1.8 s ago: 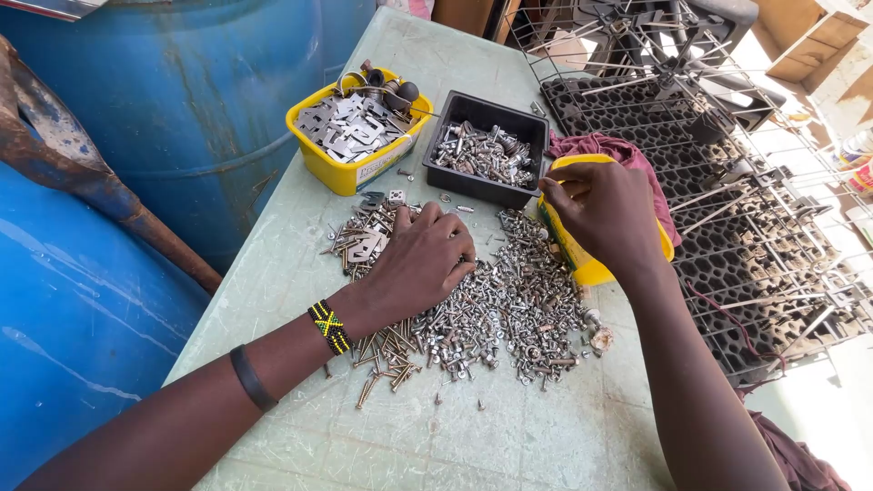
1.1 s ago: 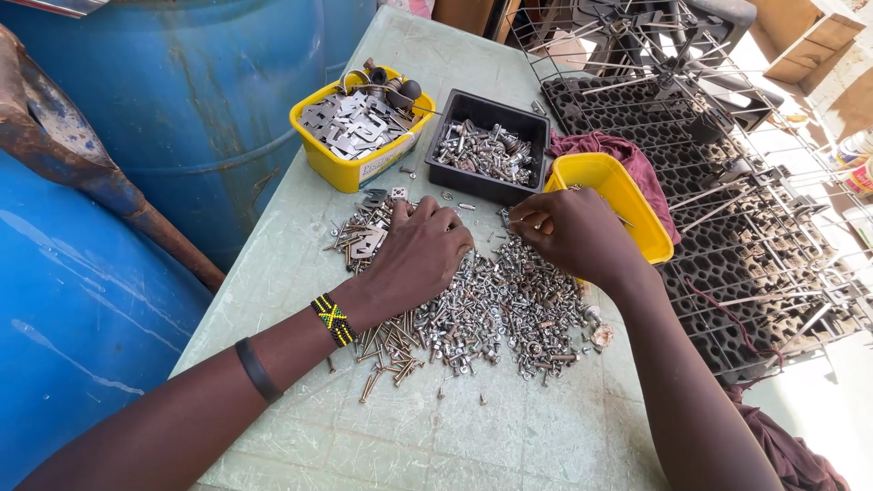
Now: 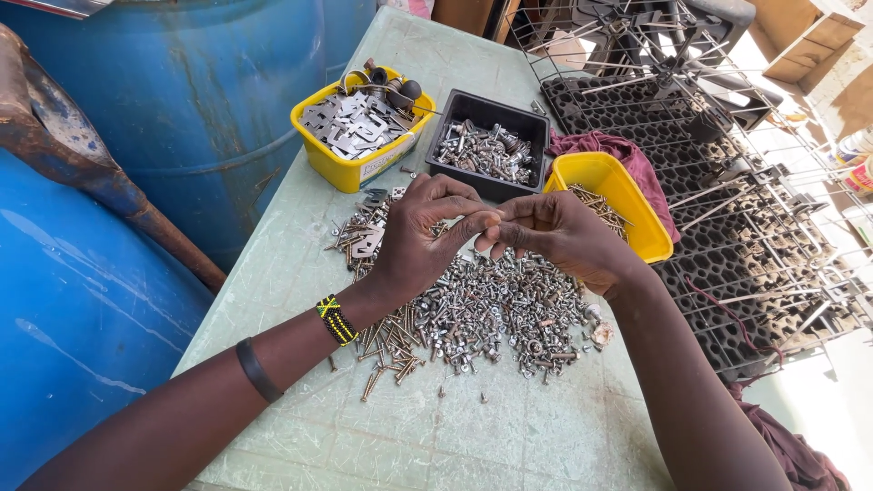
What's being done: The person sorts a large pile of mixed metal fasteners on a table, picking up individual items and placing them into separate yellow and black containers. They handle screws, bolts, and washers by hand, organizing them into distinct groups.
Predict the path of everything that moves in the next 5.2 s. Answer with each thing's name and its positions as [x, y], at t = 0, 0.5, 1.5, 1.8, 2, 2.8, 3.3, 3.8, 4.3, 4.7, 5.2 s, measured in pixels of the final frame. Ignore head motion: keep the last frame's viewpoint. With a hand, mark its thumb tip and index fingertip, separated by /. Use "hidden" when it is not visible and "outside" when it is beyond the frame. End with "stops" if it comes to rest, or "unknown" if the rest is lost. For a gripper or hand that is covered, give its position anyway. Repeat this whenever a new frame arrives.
round-headed silver screw: [496, 218] [605, 176] hidden hidden hidden hidden hidden hidden hidden hidden hidden
short silver screw: hidden hidden hidden [483, 231] [486, 206] hidden hidden hidden hidden hidden hidden
left hand: [490, 211]/[498, 215] [471, 280]/[464, 263] [478, 258]/[471, 251] [484, 230]/[482, 213] [479, 211]/[479, 203] [485, 247]/[477, 240] [468, 185]/[484, 207] [465, 297]/[459, 279] [472, 268]/[456, 267] [464, 287]/[448, 277] [462, 288]/[449, 281]
right hand: [485, 236]/[477, 230] [606, 193]/[607, 176] [514, 250]/[504, 234] [483, 246]/[478, 232] [497, 216]/[485, 209] [527, 228]/[514, 209] [486, 205]/[481, 192] [583, 138]/[589, 109] [536, 190]/[531, 194] [512, 225]/[506, 218] [501, 240]/[494, 231]

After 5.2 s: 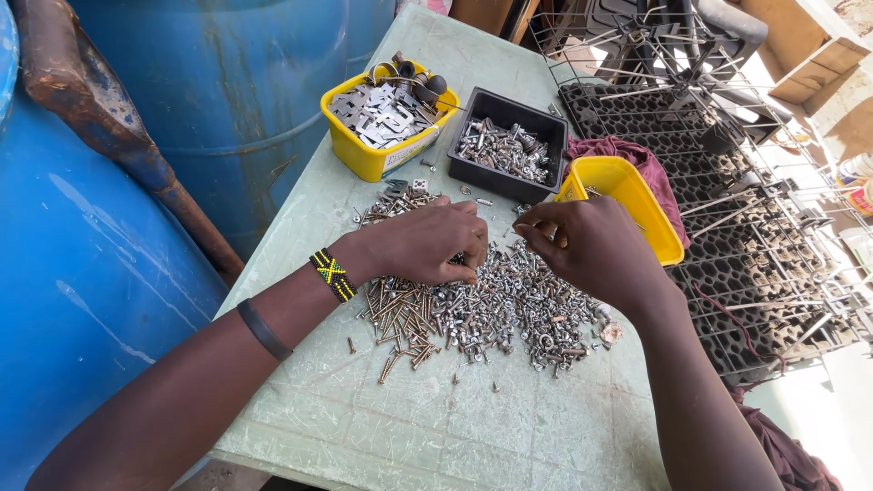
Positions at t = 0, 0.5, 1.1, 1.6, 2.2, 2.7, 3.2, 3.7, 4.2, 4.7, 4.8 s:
small silver bolt: hidden [499, 239] [533, 277] [534, 282] [529, 287] [534, 289] stops
left hand: [479, 281]/[466, 274] [499, 239]/[495, 229] [529, 273]/[535, 273] [529, 280]/[534, 275] [526, 285]/[522, 278] [524, 272]/[526, 277] [525, 275]/[526, 274] [524, 284]/[520, 279] stops
right hand: [522, 236]/[515, 227] [507, 243]/[496, 226] [530, 288]/[534, 268] [534, 293]/[538, 282] [529, 299]/[532, 286] [534, 299]/[536, 285] [535, 300]/[538, 287] [531, 303]/[535, 289] stops

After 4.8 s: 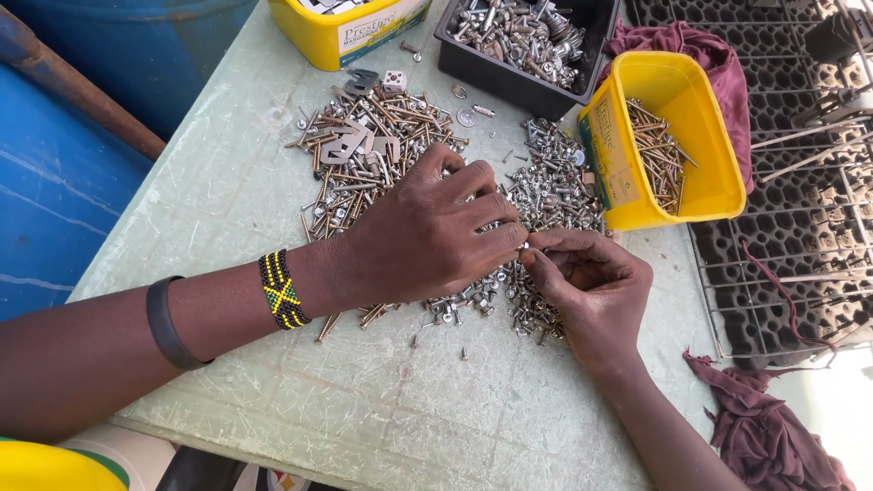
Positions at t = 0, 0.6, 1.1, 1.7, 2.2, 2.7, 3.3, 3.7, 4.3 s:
left hand: [520, 234]/[504, 231] [516, 228]/[504, 231] [519, 237]/[492, 237] [514, 229]/[500, 236] [520, 246]/[492, 242] stops

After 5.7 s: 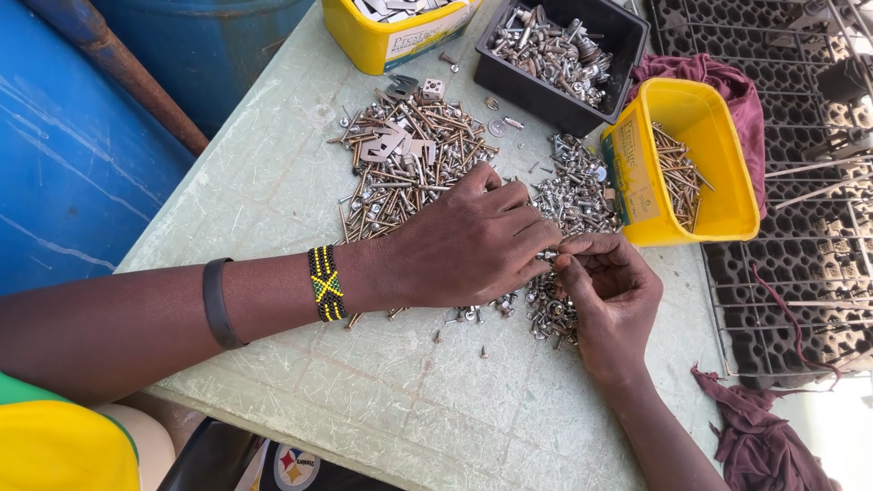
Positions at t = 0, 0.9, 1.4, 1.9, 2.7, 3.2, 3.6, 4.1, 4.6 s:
left hand: [549, 259]/[541, 239] [557, 255]/[544, 240] [551, 252]/[560, 235] [550, 253]/[566, 237] [545, 250]/[559, 230] [546, 255]/[547, 236] [551, 246]/[558, 227] [542, 247]/[554, 234] [553, 252]/[565, 229]

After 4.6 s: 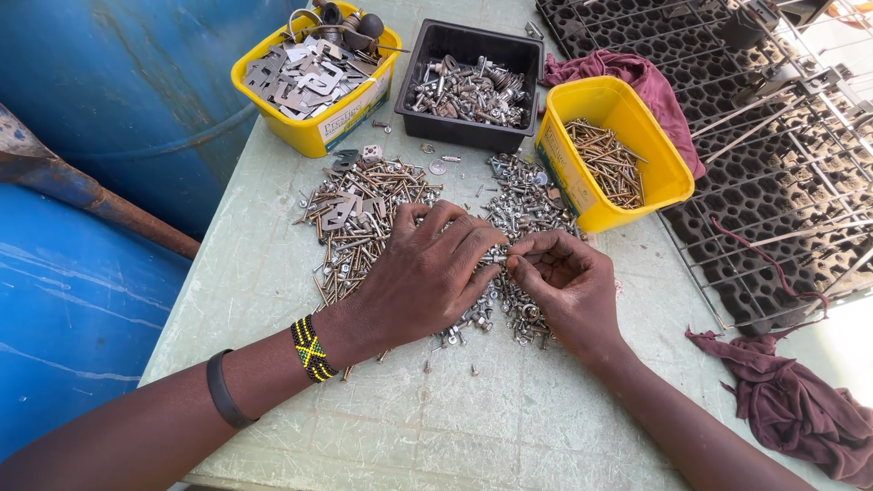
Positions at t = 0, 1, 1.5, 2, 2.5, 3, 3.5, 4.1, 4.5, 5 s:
left hand: [496, 265]/[501, 242] [492, 261]/[493, 249] [492, 267]/[497, 246] [492, 266]/[490, 252] [491, 265]/[492, 249] [493, 268]/[495, 246] [495, 266]/[489, 253] [496, 267]/[486, 258] [499, 269]/[478, 264] [500, 278]/[490, 253]

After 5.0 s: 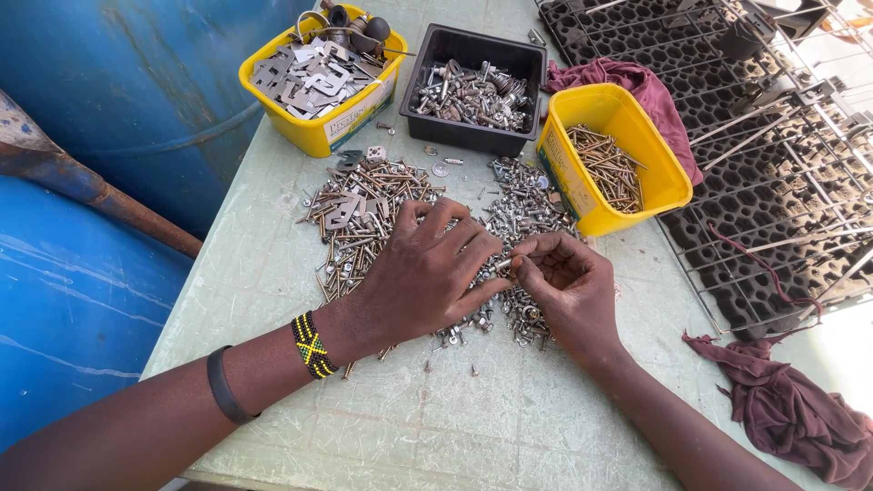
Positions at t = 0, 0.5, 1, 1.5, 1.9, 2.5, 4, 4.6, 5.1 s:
left hand: [502, 280]/[493, 255] [499, 273]/[477, 268] [499, 274]/[479, 266] [500, 270]/[483, 269] [496, 261]/[490, 245] [496, 260]/[496, 243] [492, 254]/[490, 244] [494, 258]/[495, 240] [492, 256]/[487, 247]

